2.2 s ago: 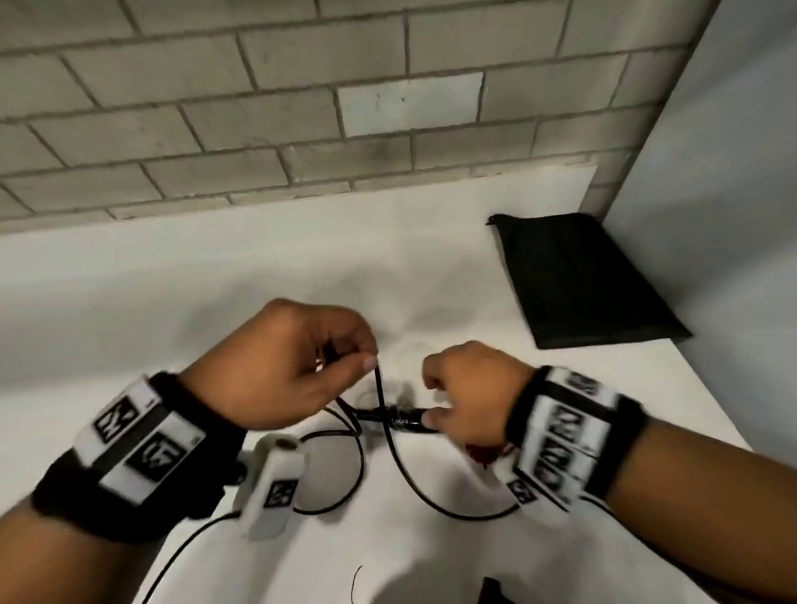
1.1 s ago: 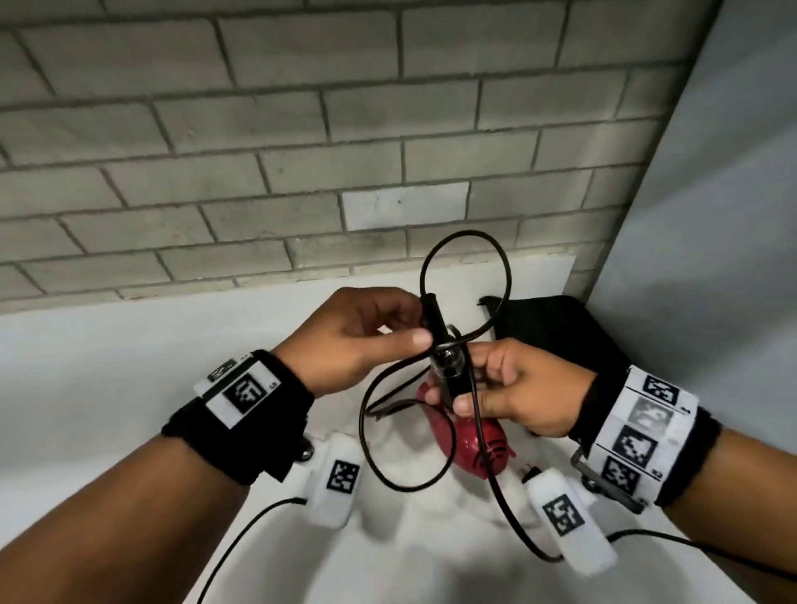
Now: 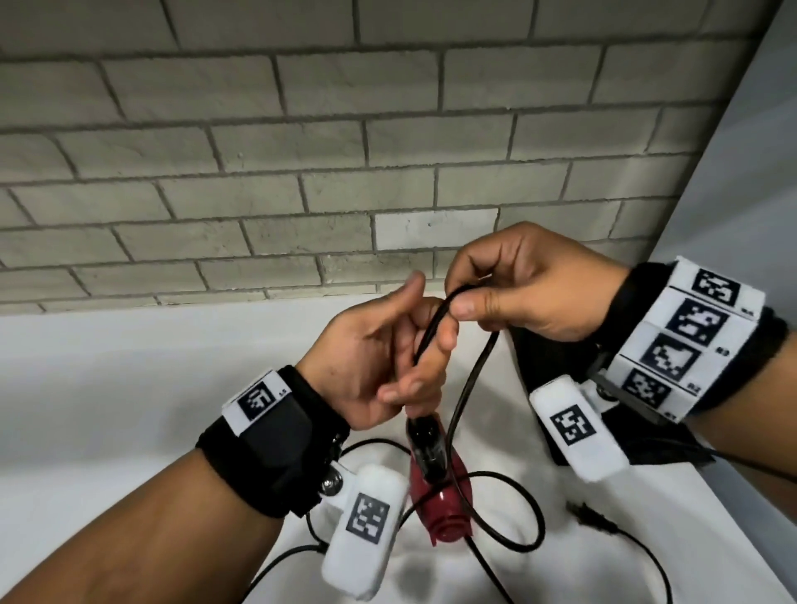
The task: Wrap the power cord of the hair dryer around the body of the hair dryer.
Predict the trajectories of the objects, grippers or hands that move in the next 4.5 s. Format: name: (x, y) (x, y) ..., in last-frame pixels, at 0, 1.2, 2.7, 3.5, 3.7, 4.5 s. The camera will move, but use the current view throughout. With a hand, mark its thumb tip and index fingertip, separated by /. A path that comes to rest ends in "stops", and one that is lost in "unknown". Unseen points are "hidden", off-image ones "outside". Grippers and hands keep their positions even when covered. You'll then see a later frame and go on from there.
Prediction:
red hair dryer with black cord: (437, 486) (449, 485) (447, 496) (386, 409) (361, 416) (386, 449)
left hand: (428, 281)/(459, 343) (449, 291)/(438, 362) (419, 266)/(470, 267) (453, 277)/(458, 229) (446, 318)/(456, 298) (443, 335)/(463, 352)
right hand: (447, 307)/(450, 310) (440, 318)/(440, 297) (468, 256)/(439, 279) (439, 316)/(450, 353) (448, 338)/(453, 358) (455, 314)/(493, 349)

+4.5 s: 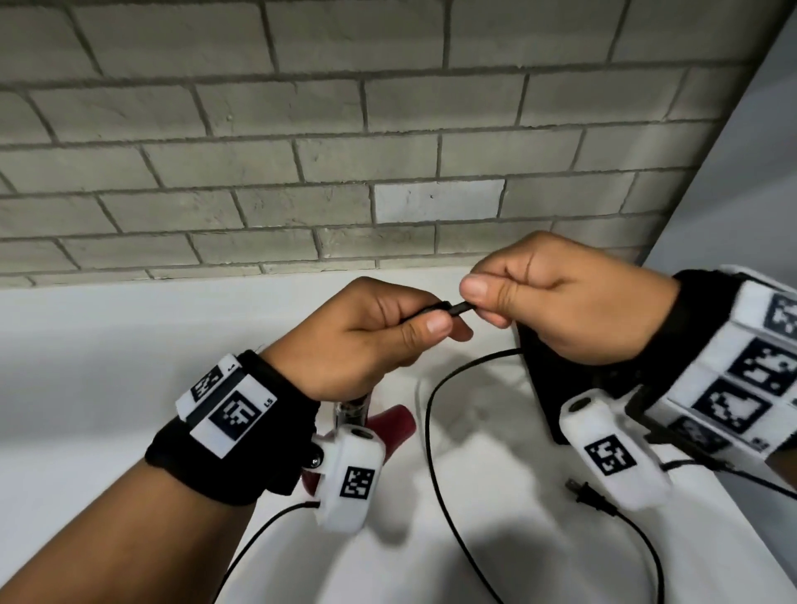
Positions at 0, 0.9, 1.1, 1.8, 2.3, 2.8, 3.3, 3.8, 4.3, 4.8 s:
red hair dryer with black cord: (384, 431) (407, 479) (418, 449) (406, 412) (414, 443) (402, 470) (436, 524) (419, 427) (412, 479) (424, 508)
left hand: (446, 311)/(466, 330) (382, 214)/(453, 226) (390, 213)/(442, 213) (413, 229)/(428, 216) (460, 266)/(475, 298) (459, 324)/(482, 354) (419, 247)/(486, 288) (386, 192)/(408, 182) (455, 301)/(491, 325) (436, 266)/(459, 337)
right hand: (459, 289)/(500, 327) (445, 309)/(419, 326) (424, 322)/(417, 306) (412, 340)/(425, 376) (441, 318)/(448, 358) (452, 292)/(512, 320) (446, 229)/(467, 301) (406, 360)/(433, 383) (447, 250)/(477, 272) (434, 252)/(440, 318)

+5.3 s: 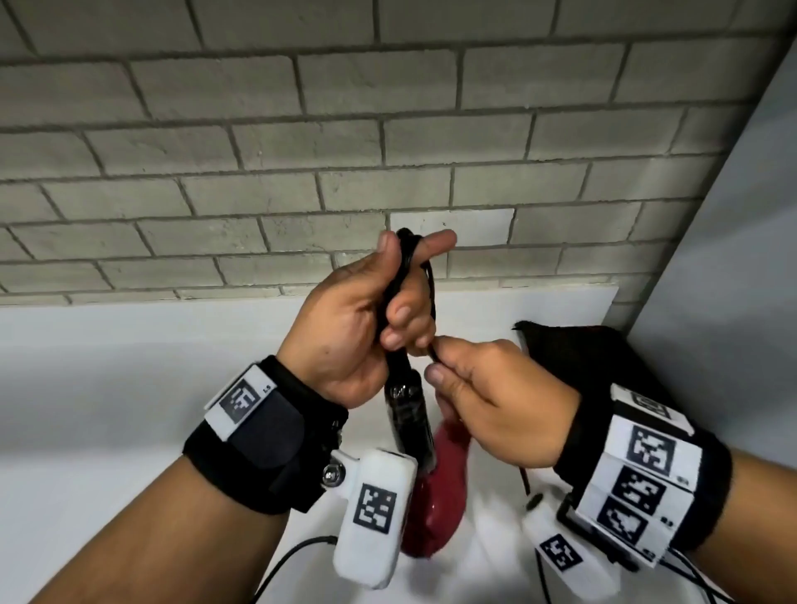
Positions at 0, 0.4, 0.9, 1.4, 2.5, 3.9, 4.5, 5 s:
red hair dryer with black cord: (436, 486) (395, 440) (416, 496) (442, 544) (425, 500) (463, 540) (447, 511) (393, 416)
left hand: (393, 234)/(456, 242) (458, 290)/(469, 321) (442, 303)/(490, 354) (421, 258)/(495, 322) (419, 258)/(436, 343) (402, 223)/(425, 297) (387, 231)/(424, 302) (374, 199)/(408, 196)
right hand: (427, 366)/(439, 396) (444, 334)/(465, 378) (464, 278)/(491, 330) (470, 265)/(429, 320) (424, 242)/(424, 332) (445, 193)/(422, 301) (469, 245)/(485, 292) (399, 375)/(407, 394)

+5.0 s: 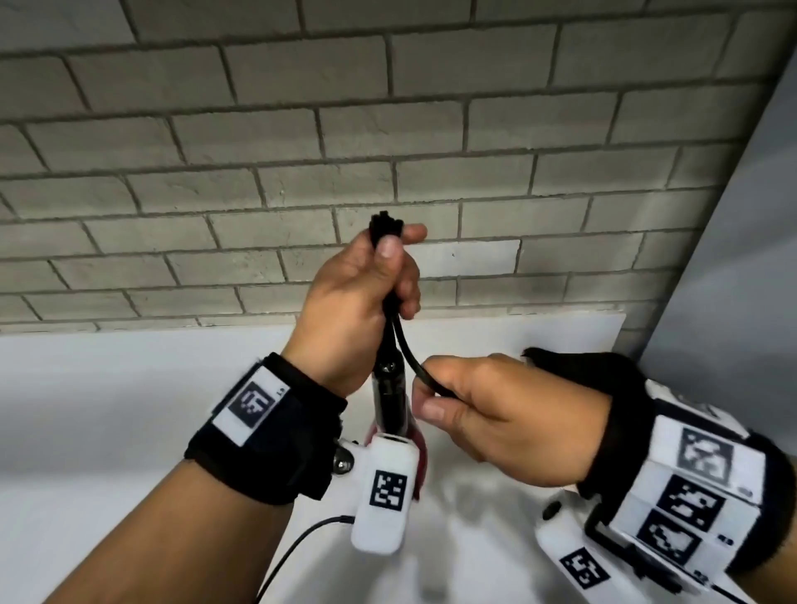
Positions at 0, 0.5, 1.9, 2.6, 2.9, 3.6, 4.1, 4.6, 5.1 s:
red hair dryer with black cord: (408, 438) (437, 517) (437, 495) (419, 432) (409, 465) (433, 450) (440, 452) (441, 418) (477, 450)
left hand: (391, 240)/(421, 236) (446, 289)/(468, 354) (451, 281)/(457, 315) (447, 286)/(437, 324) (430, 299)/(421, 327) (447, 275)/(455, 303) (460, 288)/(465, 322) (479, 267)/(474, 296) (492, 319)/(489, 324)
right hand: (413, 400)/(421, 418) (444, 273)/(455, 295) (488, 300)/(457, 306) (458, 383)/(447, 377) (530, 342)/(515, 355) (444, 331)/(458, 317) (453, 325)/(437, 311) (460, 330)/(433, 328) (451, 385)/(454, 359)

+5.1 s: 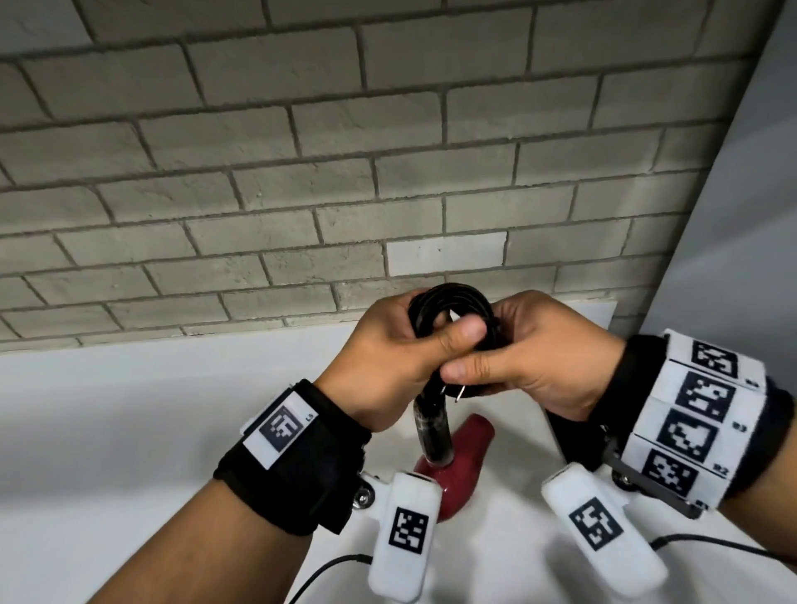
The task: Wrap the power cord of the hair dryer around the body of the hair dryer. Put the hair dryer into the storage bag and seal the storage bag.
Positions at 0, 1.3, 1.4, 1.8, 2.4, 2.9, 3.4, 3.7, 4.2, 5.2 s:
red hair dryer with black cord: (453, 467) (505, 495) (497, 497) (493, 497) (518, 483) (510, 481) stops
black drawstring storage bag: (579, 438) (579, 438) (579, 438) (579, 438) (579, 438) (572, 383) (467, 394) (446, 374) (395, 352) (370, 366)
left hand: (475, 319)/(473, 324) (444, 477)/(435, 483) (429, 474)/(417, 482) (427, 482)/(401, 487) (404, 464)/(395, 446) (382, 424)/(377, 412) (455, 399)/(466, 376) (370, 372)/(367, 373) (390, 335)/(378, 328) (406, 344)/(408, 318)
right hand: (434, 391)/(438, 362) (528, 503)/(489, 512) (513, 498)/(478, 511) (502, 496)/(490, 513) (499, 453)/(507, 447) (563, 434)/(568, 436) (500, 398)/(516, 396) (532, 337)/(547, 342) (407, 290)/(411, 294) (409, 335)/(417, 343)

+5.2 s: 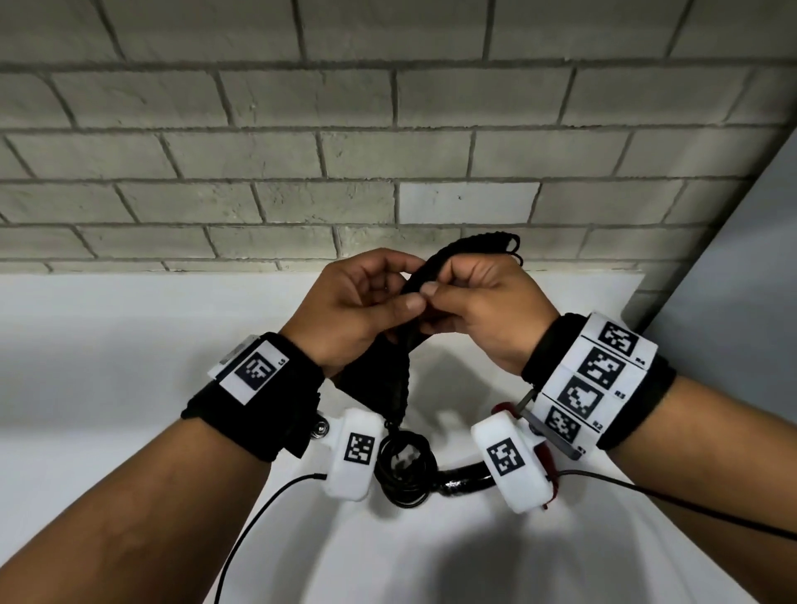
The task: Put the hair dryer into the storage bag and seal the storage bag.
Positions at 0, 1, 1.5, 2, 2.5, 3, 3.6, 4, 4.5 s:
red hair dryer with black cord: (479, 476) (479, 476) (527, 452) (539, 419) (520, 406) (449, 427) (438, 451) (510, 492) (497, 477)
black drawstring storage bag: (398, 336) (372, 382) (385, 382) (403, 386) (413, 386) (420, 381) (426, 382) (446, 390) (470, 389)
left hand: (420, 302)/(424, 272) (353, 376)/(391, 329) (362, 380)/(406, 320) (384, 397)/(427, 339) (392, 402)/(434, 353) (406, 440)/(468, 370) (412, 442)/(473, 359) (439, 477)/(499, 408) (473, 471)/(507, 431)
right hand: (423, 291)/(433, 302) (430, 394)/(448, 412) (405, 519)/(409, 475) (479, 505)/(529, 444) (524, 492)/(548, 428) (526, 526)/(469, 446) (514, 541)/(452, 458) (506, 496)/(488, 476) (480, 443)/(477, 467)

